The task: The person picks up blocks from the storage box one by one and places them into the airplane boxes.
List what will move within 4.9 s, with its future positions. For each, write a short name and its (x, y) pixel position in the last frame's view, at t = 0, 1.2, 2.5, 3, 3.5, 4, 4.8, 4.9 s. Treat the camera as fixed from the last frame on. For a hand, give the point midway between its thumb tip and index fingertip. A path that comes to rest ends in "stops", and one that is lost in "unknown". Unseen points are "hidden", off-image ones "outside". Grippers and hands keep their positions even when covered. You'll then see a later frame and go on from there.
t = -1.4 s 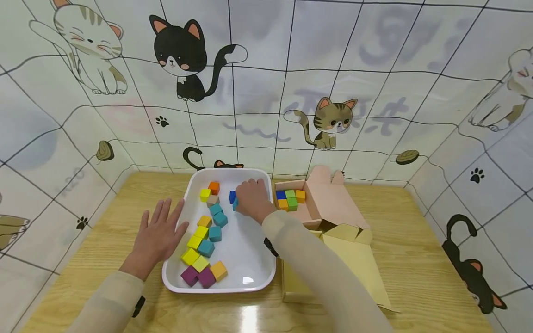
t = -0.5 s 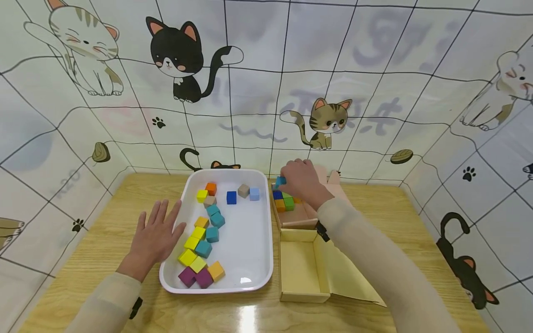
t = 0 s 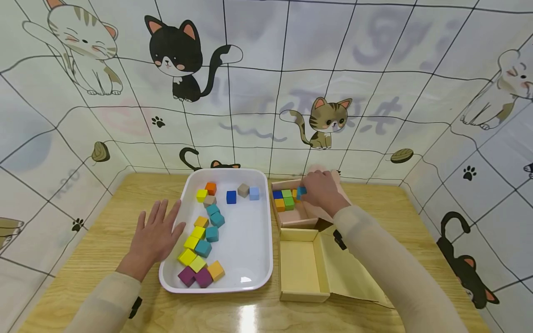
orange block: (216, 270) (216, 270) (216, 270) (216, 270) (216, 270) (215, 270) (230, 235) (234, 228)
right hand: (304, 196) (301, 202) (276, 200) (227, 244) (217, 269) (218, 272) (234, 236) (238, 229)

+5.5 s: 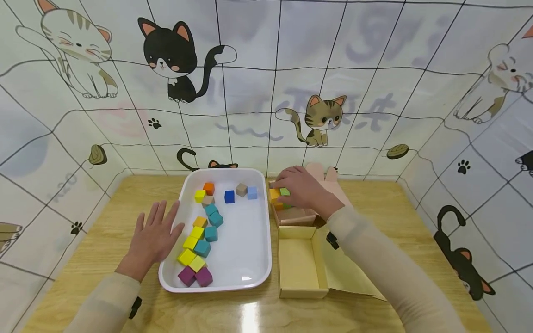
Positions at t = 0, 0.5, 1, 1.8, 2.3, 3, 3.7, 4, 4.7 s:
orange block: (274, 195) (286, 203) (282, 209) stops
right hand: (278, 196) (292, 204) (286, 209) (282, 213) (282, 209) (238, 211) (213, 231) stops

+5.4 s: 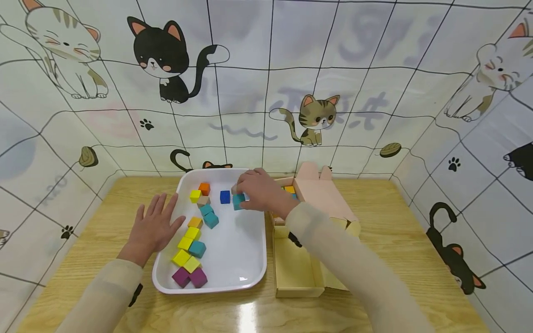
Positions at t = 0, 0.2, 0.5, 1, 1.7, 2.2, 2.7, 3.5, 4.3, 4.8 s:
teal block: (238, 201) (255, 194) (275, 192) (284, 204) (285, 208) stops
right hand: (242, 201) (259, 194) (278, 193) (289, 204) (288, 207) (283, 202) (246, 199) (213, 219) stops

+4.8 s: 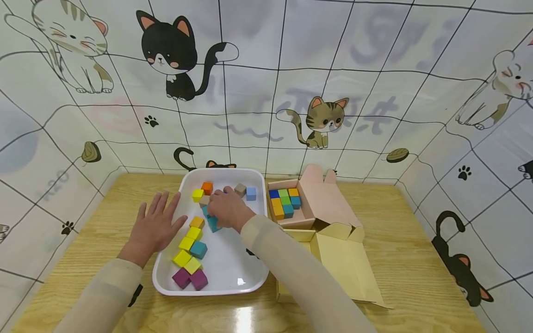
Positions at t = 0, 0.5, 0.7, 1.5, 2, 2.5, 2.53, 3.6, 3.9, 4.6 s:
teal block: (213, 224) (215, 217) (225, 206) (296, 196) (298, 206) stops
right hand: (218, 223) (218, 216) (230, 206) (300, 194) (304, 208) (302, 209) (302, 209) (252, 213) (224, 235) (206, 250)

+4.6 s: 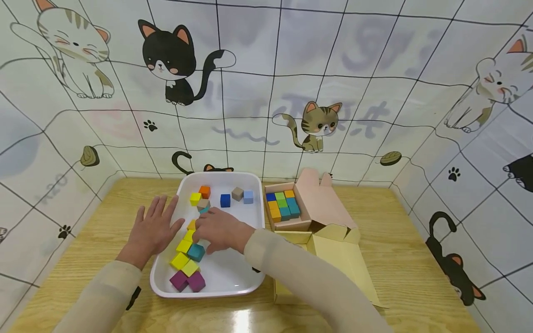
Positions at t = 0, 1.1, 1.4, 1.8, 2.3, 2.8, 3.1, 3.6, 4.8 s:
teal block: (196, 253) (196, 253) (197, 253) (207, 243) (240, 212) (280, 202) (282, 211) (279, 217) (278, 219)
right hand: (204, 251) (199, 257) (201, 256) (210, 246) (245, 213) (285, 203) (285, 213) (282, 220) (265, 208)

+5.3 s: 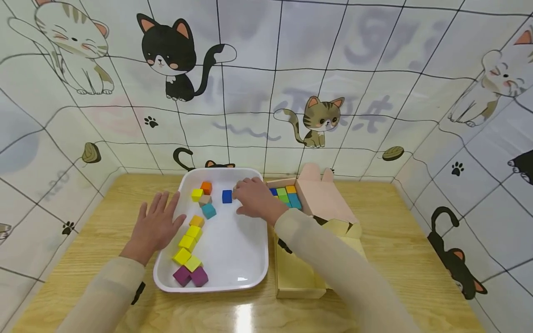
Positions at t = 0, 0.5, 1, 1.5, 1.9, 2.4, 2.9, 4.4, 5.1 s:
dark blue block: (227, 196) (225, 196) (225, 199) (227, 198) (244, 189) (281, 197) (290, 210) (288, 214) (288, 214)
right hand: (238, 207) (232, 197) (230, 197) (233, 197) (249, 190) (282, 198) (294, 210) (291, 214) (266, 192)

